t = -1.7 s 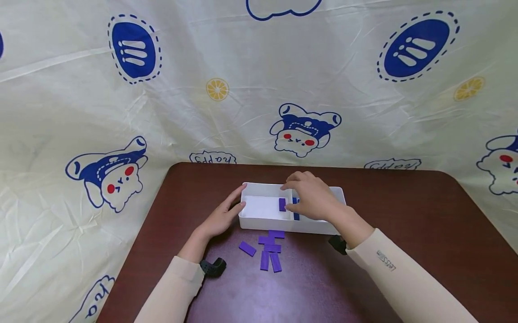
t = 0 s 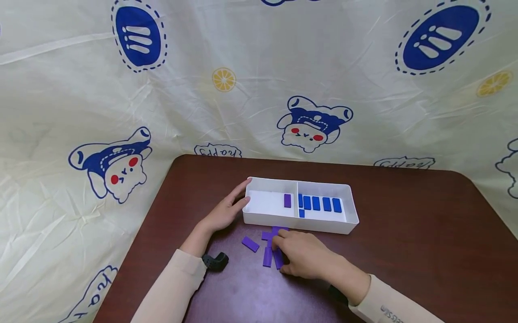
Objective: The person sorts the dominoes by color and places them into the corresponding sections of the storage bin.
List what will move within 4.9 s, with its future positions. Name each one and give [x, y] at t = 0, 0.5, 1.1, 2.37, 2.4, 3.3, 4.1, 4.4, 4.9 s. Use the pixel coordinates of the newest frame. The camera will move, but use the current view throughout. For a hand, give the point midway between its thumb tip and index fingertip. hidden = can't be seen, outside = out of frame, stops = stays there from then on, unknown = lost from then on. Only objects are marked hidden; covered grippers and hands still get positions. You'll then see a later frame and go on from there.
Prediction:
purple domino: [278, 259] [278, 260] [279, 259] [281, 238] [281, 237] [281, 216] [279, 201] [279, 197] [280, 194]
right hand: [288, 260] [287, 259] [287, 260] [287, 237] [288, 236] [288, 217] [287, 203] [287, 199] [286, 195]

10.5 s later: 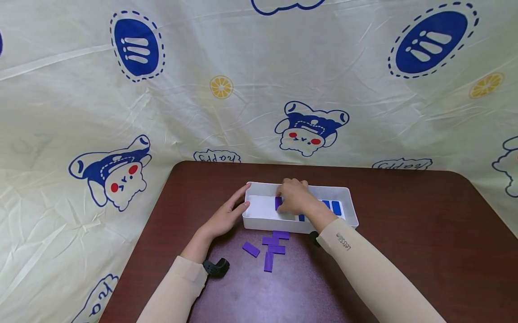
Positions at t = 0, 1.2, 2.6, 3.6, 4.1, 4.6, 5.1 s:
right hand: [285, 204] [284, 200] [279, 240] [276, 257] [274, 259] [274, 261] [272, 257]

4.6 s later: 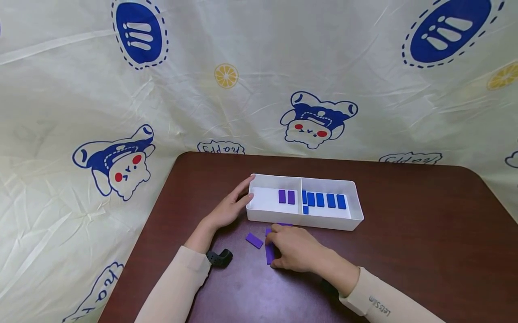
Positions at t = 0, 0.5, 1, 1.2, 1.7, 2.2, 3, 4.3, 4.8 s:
purple domino: [270, 254] [268, 250] [268, 229] [270, 214] [273, 193] [275, 186] [275, 188] [272, 192] [272, 193]
right hand: [278, 254] [276, 250] [276, 228] [278, 213] [281, 194] [283, 188] [283, 188] [280, 193] [280, 193]

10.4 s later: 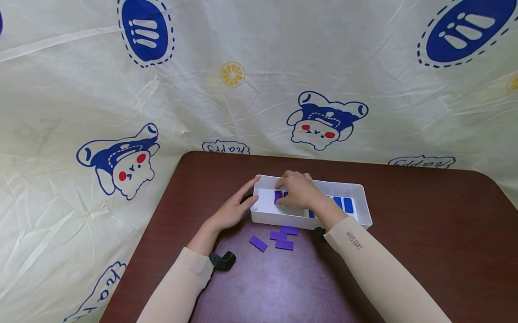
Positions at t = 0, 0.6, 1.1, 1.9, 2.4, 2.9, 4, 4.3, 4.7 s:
right hand: [284, 196] [286, 192] [284, 200] [273, 229] [267, 241] stops

